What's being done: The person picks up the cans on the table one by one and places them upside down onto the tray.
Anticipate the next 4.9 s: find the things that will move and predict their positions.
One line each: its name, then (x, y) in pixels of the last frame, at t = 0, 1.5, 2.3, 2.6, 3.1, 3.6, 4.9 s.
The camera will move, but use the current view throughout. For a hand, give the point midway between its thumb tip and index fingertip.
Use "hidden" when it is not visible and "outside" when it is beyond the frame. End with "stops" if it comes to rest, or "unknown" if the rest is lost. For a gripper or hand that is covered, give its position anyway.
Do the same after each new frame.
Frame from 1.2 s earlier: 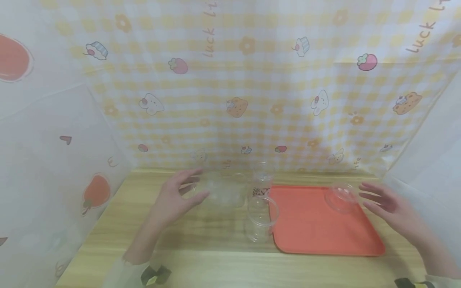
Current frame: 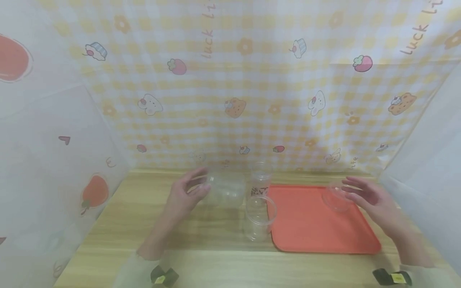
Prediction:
clear plastic can: (225, 189) (232, 187) (235, 187) (236, 186) (237, 186) (239, 186) (245, 185)
left hand: (205, 178) (212, 177) (216, 176) (217, 176) (216, 176) (219, 176) (226, 176)
right hand: (347, 189) (327, 182) (317, 179) (315, 179) (311, 179) (307, 179) (295, 179)

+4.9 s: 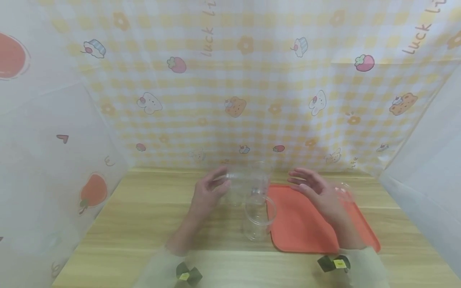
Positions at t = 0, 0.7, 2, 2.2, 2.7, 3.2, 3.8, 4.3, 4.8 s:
clear plastic can: (245, 185) (246, 185) (252, 185) (252, 185) (252, 184) (255, 184) (260, 184) (264, 184) (270, 184)
left hand: (226, 176) (228, 174) (233, 174) (233, 174) (233, 174) (236, 175) (241, 174) (245, 176) (250, 182)
right hand: (295, 179) (288, 179) (281, 181) (281, 180) (279, 181) (278, 181) (276, 182) (276, 184) (282, 183)

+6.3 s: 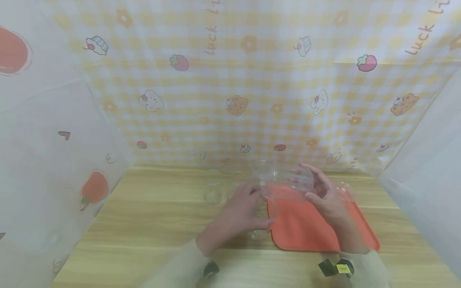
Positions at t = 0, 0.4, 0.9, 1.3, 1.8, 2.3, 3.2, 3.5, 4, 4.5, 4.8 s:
clear plastic can: (289, 182) (290, 182) (292, 179) (296, 179) (300, 178) (302, 177) (306, 178) (307, 179) (308, 181) stops
right hand: (299, 178) (300, 179) (302, 177) (305, 177) (309, 176) (312, 176) (318, 178) (320, 179) stops

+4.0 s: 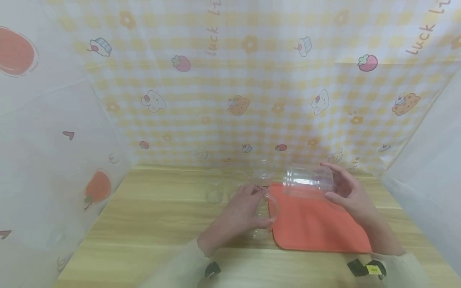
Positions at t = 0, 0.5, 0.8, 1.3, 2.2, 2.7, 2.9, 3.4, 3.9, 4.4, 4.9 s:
clear plastic can: (309, 181) (310, 181) (311, 182) (313, 185) (319, 197) (330, 208) (336, 211) (348, 216) (358, 219) (360, 220) (360, 225)
right hand: (322, 180) (323, 179) (324, 180) (325, 183) (326, 191) (334, 198) (337, 200) (346, 207) (355, 210) (360, 211) (359, 219)

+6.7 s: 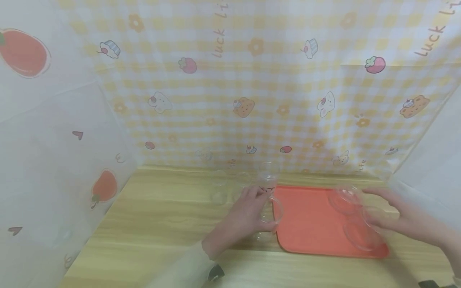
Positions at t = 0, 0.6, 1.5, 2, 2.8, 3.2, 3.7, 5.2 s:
clear plastic can: (266, 219) (265, 220) (265, 218) (267, 215) (272, 213) (276, 211) (278, 207) (286, 202)
left hand: (274, 209) (274, 209) (274, 211) (271, 211) (270, 202) (270, 199) (269, 196) (268, 190)
right hand: (365, 206) (373, 199) (373, 203) (367, 206) (362, 205) (356, 203) (350, 200) (332, 196)

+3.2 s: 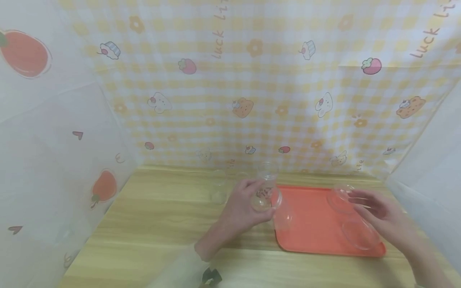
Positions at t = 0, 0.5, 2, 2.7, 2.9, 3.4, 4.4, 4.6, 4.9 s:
clear plastic can: (274, 210) (276, 207) (284, 201) (286, 200) (289, 200) (293, 201) (297, 201) stops
left hand: (268, 198) (268, 195) (266, 189) (266, 188) (267, 189) (271, 189) (275, 191) stops
right hand: (354, 202) (347, 199) (330, 195) (324, 196) (323, 196) (322, 196) stops

